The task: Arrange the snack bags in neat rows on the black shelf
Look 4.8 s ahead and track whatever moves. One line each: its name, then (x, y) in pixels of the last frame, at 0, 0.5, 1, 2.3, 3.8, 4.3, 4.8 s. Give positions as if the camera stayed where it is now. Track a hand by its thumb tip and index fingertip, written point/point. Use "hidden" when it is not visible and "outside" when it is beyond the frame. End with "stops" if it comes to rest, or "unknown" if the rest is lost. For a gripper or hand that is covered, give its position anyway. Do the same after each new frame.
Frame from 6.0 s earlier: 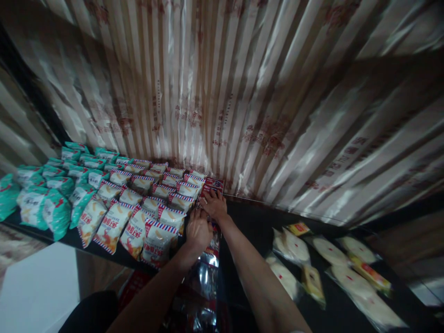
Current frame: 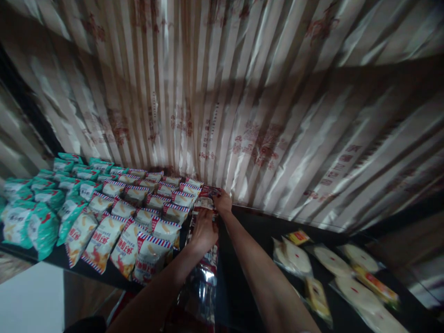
left hand: (214, 226)/(217, 211) (213, 220)/(215, 208) (213, 218)/(215, 211) (232, 302)/(240, 295) unknown
right hand: (216, 197)/(218, 190) (215, 195)/(215, 194) (212, 195)/(210, 195) (232, 248)/(229, 240) unknown

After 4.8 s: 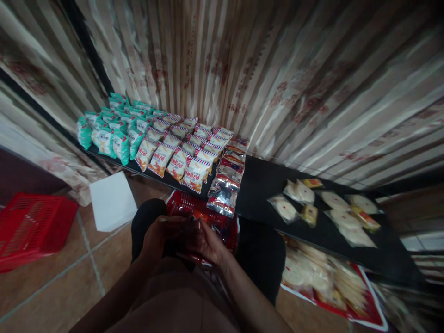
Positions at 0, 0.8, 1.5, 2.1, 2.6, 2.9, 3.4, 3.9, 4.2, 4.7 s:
red and silver foil snack bag: (182, 233) (224, 219) (246, 184) (243, 149) (238, 147) (238, 145) (240, 146) (240, 146) (241, 144) (236, 149)
left hand: (172, 222)/(173, 225) (208, 213)/(204, 202) (240, 178)/(237, 167) (241, 159)/(250, 154) (237, 157)/(244, 154) (237, 158)/(244, 155) (237, 160)/(242, 158) (237, 161)/(241, 159) (239, 159)/(242, 158) (244, 174)/(249, 173)
right hand: (200, 219)/(192, 228) (240, 202)/(234, 199) (260, 174)/(266, 170) (251, 143)/(248, 143) (244, 142)/(243, 145) (238, 141)/(238, 138) (228, 146)/(233, 141) (228, 146)/(234, 141) (231, 143)/(235, 139) (242, 155)/(239, 153)

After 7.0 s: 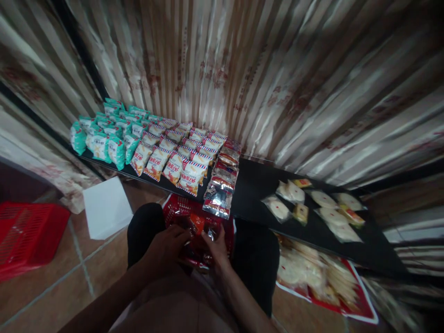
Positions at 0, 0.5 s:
red and silver foil snack bag: (194, 248) (209, 244)
left hand: (185, 249)/(193, 241) (211, 228)/(219, 220)
right hand: (204, 231)/(210, 223) (206, 237)/(202, 244)

